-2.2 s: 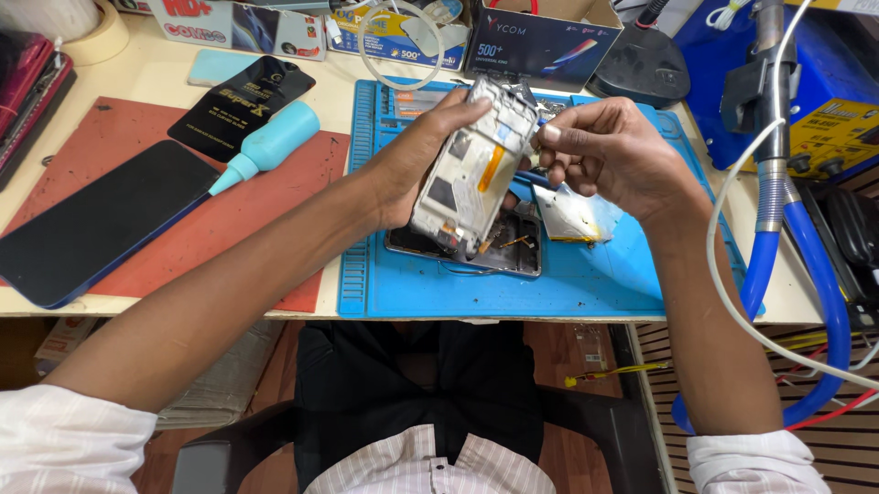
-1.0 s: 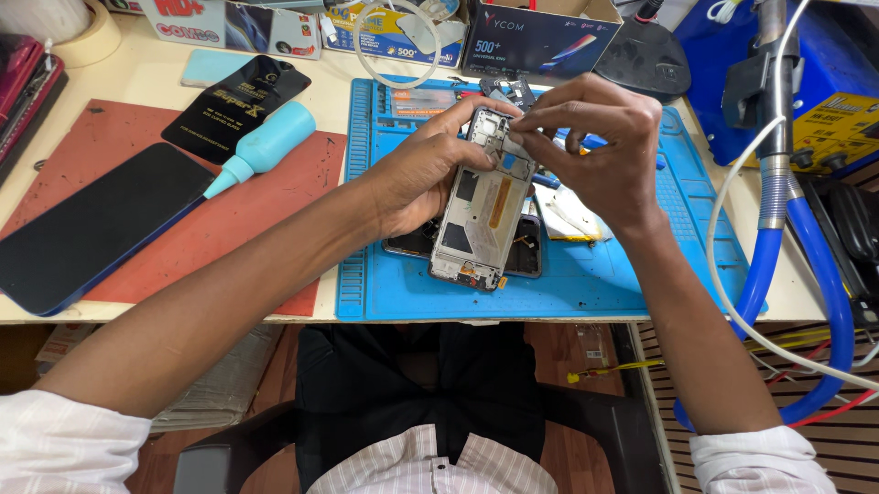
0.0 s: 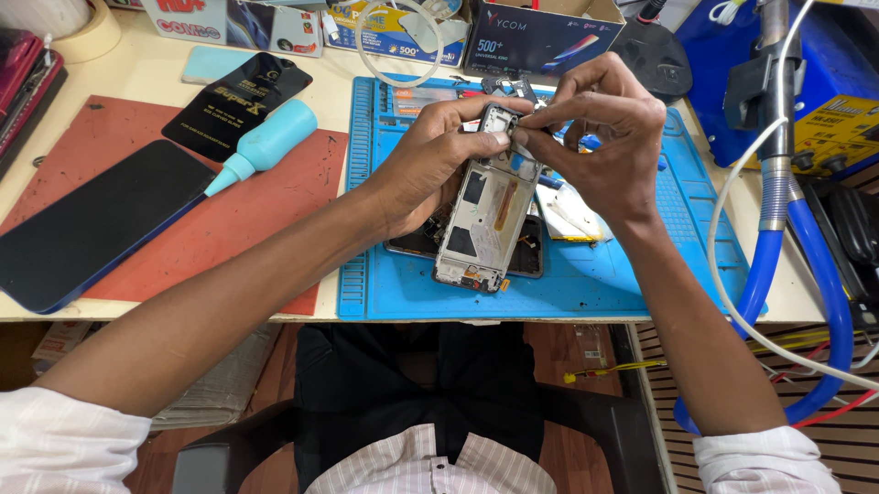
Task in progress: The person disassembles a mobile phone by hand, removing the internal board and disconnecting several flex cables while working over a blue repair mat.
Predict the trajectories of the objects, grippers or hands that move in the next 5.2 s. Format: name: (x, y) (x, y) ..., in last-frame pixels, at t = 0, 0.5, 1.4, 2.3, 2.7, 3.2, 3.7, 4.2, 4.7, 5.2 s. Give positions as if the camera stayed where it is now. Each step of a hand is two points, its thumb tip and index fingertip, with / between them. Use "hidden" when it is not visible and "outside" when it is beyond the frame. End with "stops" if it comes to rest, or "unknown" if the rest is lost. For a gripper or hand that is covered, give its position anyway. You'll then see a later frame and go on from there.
silver phone frame with orange flex strip: (488, 200) (488, 201) (484, 205) (469, 221) (472, 217) (472, 219) (474, 220) (472, 220) (473, 217) (456, 147)
left hand: (499, 144)/(530, 107) (500, 145)/(529, 111) (500, 140)/(522, 122) (493, 128)/(498, 144) (484, 125)/(496, 135) (490, 139)/(499, 144) (487, 147)/(501, 147) (487, 135)/(483, 155) (488, 135)/(498, 140) (438, 62)/(454, 66)
right hand: (517, 132)/(528, 115) (517, 135)/(528, 119) (511, 141)/(520, 115) (498, 152)/(504, 119) (505, 148)/(510, 121) (505, 147)/(507, 123) (508, 143)/(510, 122) (505, 142)/(507, 122) (504, 138)/(503, 124) (499, 157)/(494, 94)

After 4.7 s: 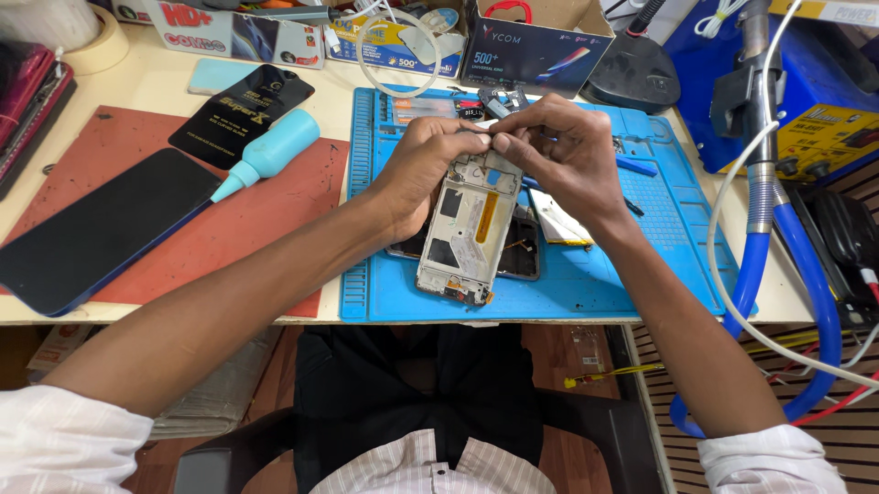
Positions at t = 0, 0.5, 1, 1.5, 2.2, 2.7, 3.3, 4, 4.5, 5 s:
silver phone frame with orange flex strip: (470, 220) (452, 152) (491, 188) (456, 129) (439, 163) (447, 171) (471, 212) (491, 174) (483, 197) (488, 206)
left hand: (483, 140)/(493, 145) (433, 70)/(449, 74) (481, 73)/(522, 127) (464, 130)/(468, 52) (443, 59)/(483, 78) (447, 65)/(495, 97) (502, 141)/(523, 168) (482, 152)/(467, 105) (494, 176)/(496, 124) (509, 166)/(507, 136)
right hand: (499, 143)/(497, 129) (494, 161)/(488, 100) (519, 154)/(519, 136) (522, 138)/(526, 110) (492, 240)/(487, 215) (498, 233)/(495, 215) (530, 161)/(527, 149) (541, 142)/(534, 125) (541, 129)/(535, 116) (539, 124)/(539, 109)

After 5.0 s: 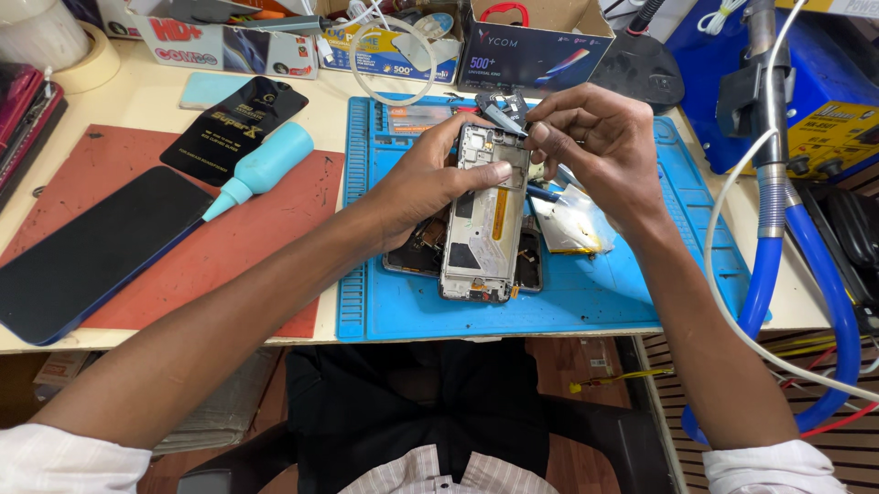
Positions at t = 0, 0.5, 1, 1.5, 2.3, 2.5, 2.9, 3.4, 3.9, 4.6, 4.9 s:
silver phone frame with orange flex strip: (486, 213) (481, 213) (488, 220) (487, 223) (484, 226) (483, 227) (486, 230) stops
left hand: (507, 172)/(504, 141) (499, 161)/(501, 141) (501, 164)/(500, 149) (505, 163)/(500, 148) (493, 139)/(486, 152) (496, 141)/(484, 153) (501, 143)/(484, 157) (498, 146)/(480, 161) (495, 147)/(476, 160) stops
right hand: (536, 129)/(536, 113) (528, 139)/(531, 113) (515, 146)/(519, 126) (507, 157)/(514, 140) (524, 143)/(514, 122) (522, 145)/(509, 131) (520, 147)/(509, 138) (515, 150)/(508, 147) (510, 151)/(503, 144) (500, 159)/(499, 136) (499, 163)/(496, 137)

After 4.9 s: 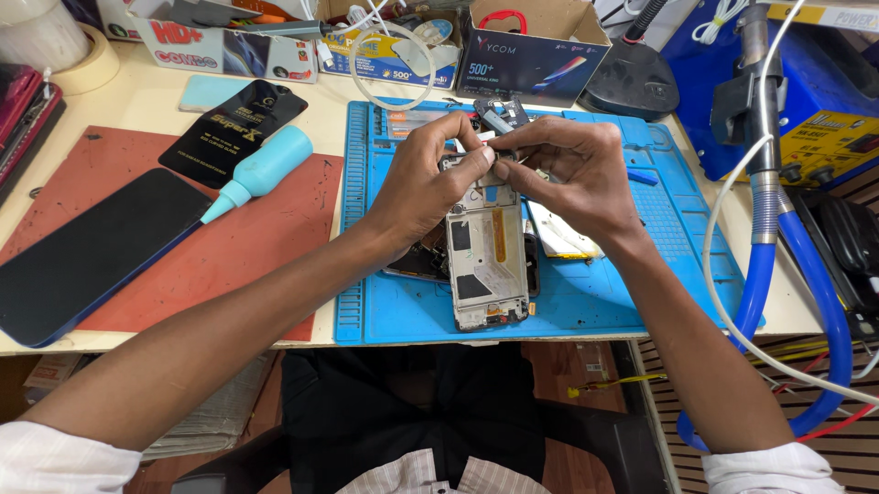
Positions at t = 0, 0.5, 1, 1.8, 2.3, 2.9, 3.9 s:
left hand: (491, 152)/(474, 163) (481, 146)/(472, 161) (491, 149)/(489, 137) (496, 145)/(490, 153) (481, 129)/(477, 136) (491, 154)/(477, 122) (482, 146)/(472, 127)
right hand: (500, 170)/(497, 143) (501, 165)/(498, 141) (513, 152)/(513, 140) (502, 165)/(506, 136) (501, 167)/(504, 146) (500, 169)/(502, 144) (521, 198)/(526, 140)

